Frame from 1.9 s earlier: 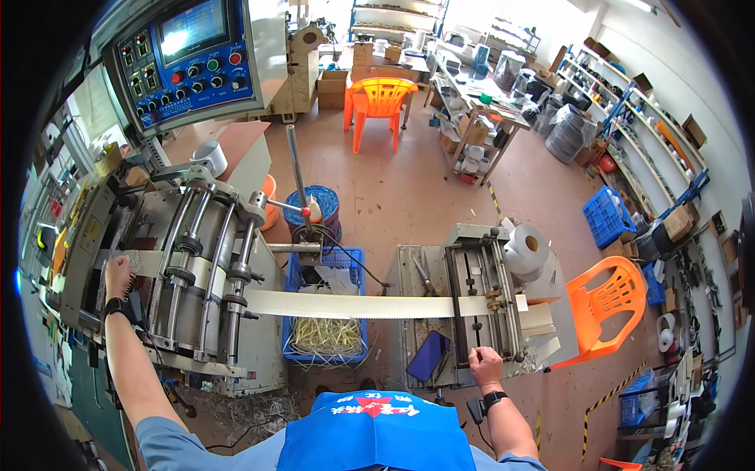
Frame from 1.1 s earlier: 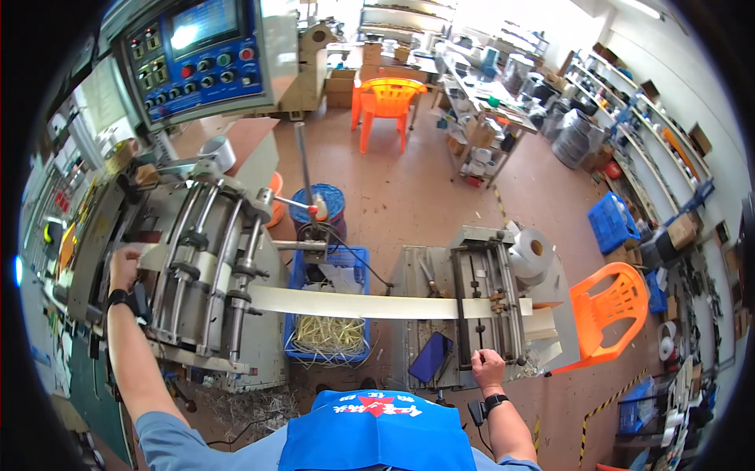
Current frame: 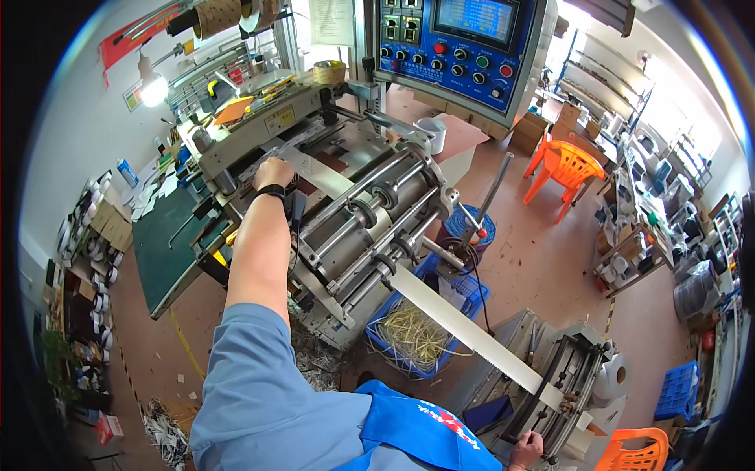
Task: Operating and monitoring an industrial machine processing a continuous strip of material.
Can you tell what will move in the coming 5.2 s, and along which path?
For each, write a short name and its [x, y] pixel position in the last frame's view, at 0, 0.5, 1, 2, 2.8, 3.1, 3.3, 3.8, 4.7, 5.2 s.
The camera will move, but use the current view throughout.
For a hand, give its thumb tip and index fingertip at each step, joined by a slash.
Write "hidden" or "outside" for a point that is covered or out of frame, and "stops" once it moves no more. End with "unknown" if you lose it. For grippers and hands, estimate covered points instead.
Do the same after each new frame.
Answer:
left hand: [282, 162]/[275, 165] [287, 161]/[278, 164] [302, 157]/[293, 164] [310, 164]/[301, 168] [305, 172]/[303, 170] [273, 174]/[269, 173] [267, 173]/[264, 174] [286, 156]/[291, 157] [302, 161]/[291, 166] [309, 170]/[304, 174]

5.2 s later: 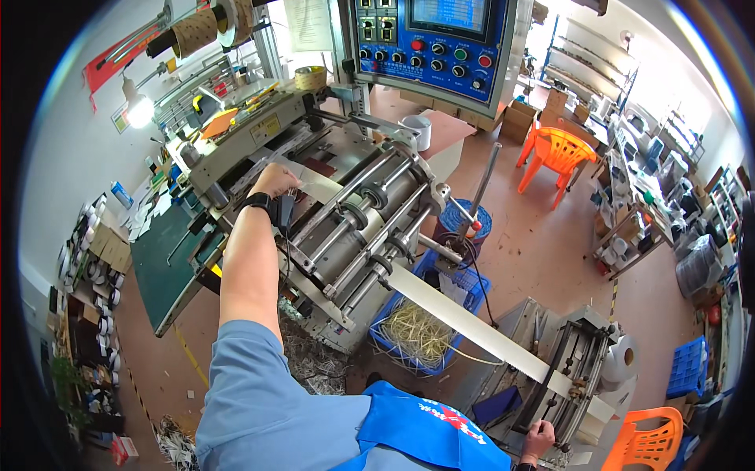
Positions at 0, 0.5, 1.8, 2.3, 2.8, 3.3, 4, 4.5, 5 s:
bunch of clear plastic trim scraps: [291, 188] [266, 189] [258, 182] [277, 185] [280, 190] [268, 189] [281, 177] [279, 181] [274, 179]
thin pale yellow trim strip: [477, 359] [477, 359] [409, 389] [452, 337] [396, 330] hidden hidden hidden hidden
left hand: [298, 177]/[294, 181] [250, 184]/[245, 185] [260, 164]/[259, 161] [291, 164]/[274, 173] [300, 174]/[279, 184] [259, 185]/[251, 189] [281, 160]/[285, 160] [289, 162]/[281, 168] [278, 161]/[278, 160]
right hand: [540, 421]/[539, 426] [541, 420]/[540, 424] [413, 388]/[413, 388] [451, 342]/[450, 346] [390, 348]/[395, 347] [437, 387]/[439, 384] [523, 411]/[525, 408] [537, 422]/[537, 423] [538, 422]/[538, 424]

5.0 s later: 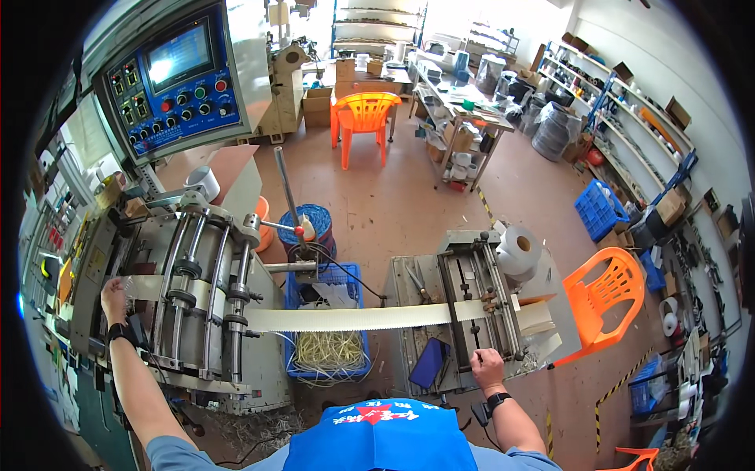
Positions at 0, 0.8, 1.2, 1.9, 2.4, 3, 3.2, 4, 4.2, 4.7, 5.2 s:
left hand: [118, 282]/[118, 281] [122, 274]/[124, 287] [130, 278]/[130, 281] [132, 276]/[129, 287] [132, 292]/[130, 294] [119, 294]/[119, 296] [119, 288]/[120, 289] [125, 279]/[126, 281] [125, 279]/[123, 288] [125, 280]/[124, 290] [124, 278]/[125, 277]

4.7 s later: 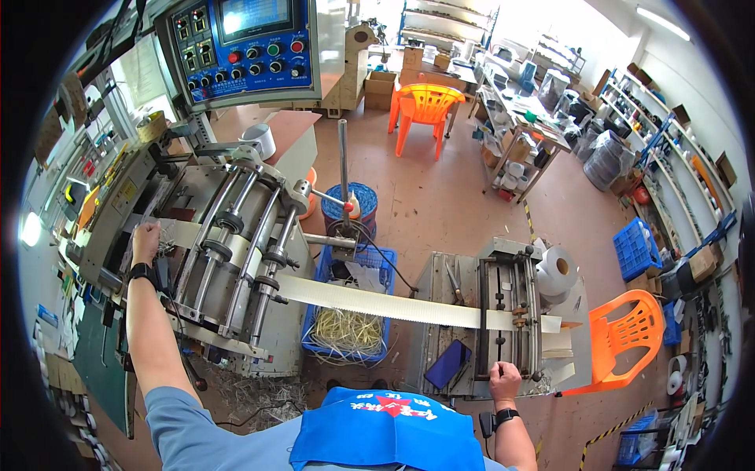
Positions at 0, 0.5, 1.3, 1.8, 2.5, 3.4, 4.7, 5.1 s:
bunch of clear plastic trim scraps: [162, 243] [163, 236] [149, 254] [157, 245] [157, 244] [159, 246] [152, 242] [154, 236]
left hand: [157, 222]/[154, 231] [157, 219]/[158, 219] [139, 252]/[134, 256] [146, 233]/[146, 229] [149, 222]/[147, 231] [160, 232]/[155, 243] [135, 228]/[138, 234] [138, 216]/[143, 216]

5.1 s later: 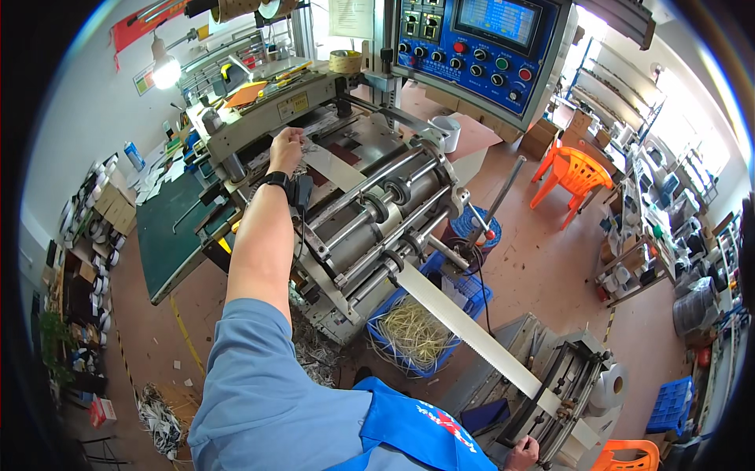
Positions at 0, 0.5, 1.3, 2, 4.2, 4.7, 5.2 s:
bunch of clear plastic trim scraps: [303, 157] [314, 167] [320, 171] [309, 172] [296, 168] [301, 168] [303, 172]
left hand: [296, 130]/[301, 134] [321, 147]/[315, 150] [330, 162]/[325, 163] [305, 163]/[301, 162] [296, 152]/[290, 151] [315, 154]/[303, 157] [310, 165]/[303, 164]

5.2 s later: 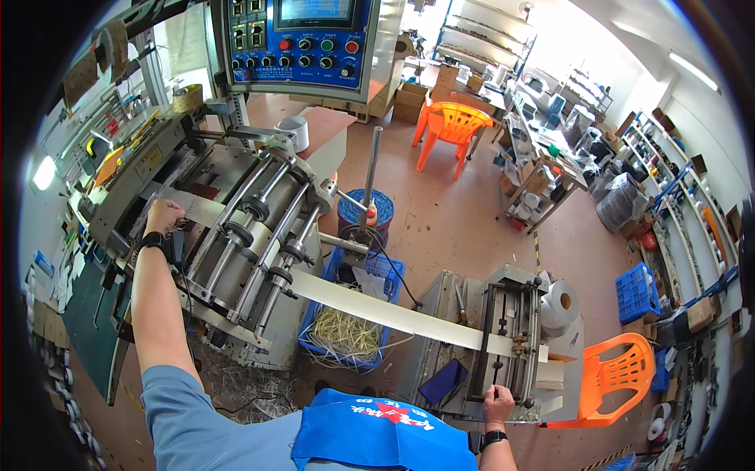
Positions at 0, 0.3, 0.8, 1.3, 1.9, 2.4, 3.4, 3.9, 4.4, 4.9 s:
bunch of clear plastic trim scraps: [178, 221] [181, 219] [166, 214] [178, 212] [179, 212] [188, 215] [162, 221] [171, 218] [175, 209] [162, 217]
thin pale yellow trim strip: [399, 343] [399, 343] [399, 343] [399, 343] [399, 343] [399, 343] [399, 343] [399, 343] [399, 343] [417, 347]
left hand: [182, 212]/[176, 214] [190, 203]/[180, 213] [167, 220]/[161, 226] [170, 203]/[174, 199] [181, 193]/[182, 194] [188, 204]/[184, 202] [152, 224]/[147, 225] [159, 209]/[156, 207] [162, 199]/[159, 203] [160, 197]/[154, 205]

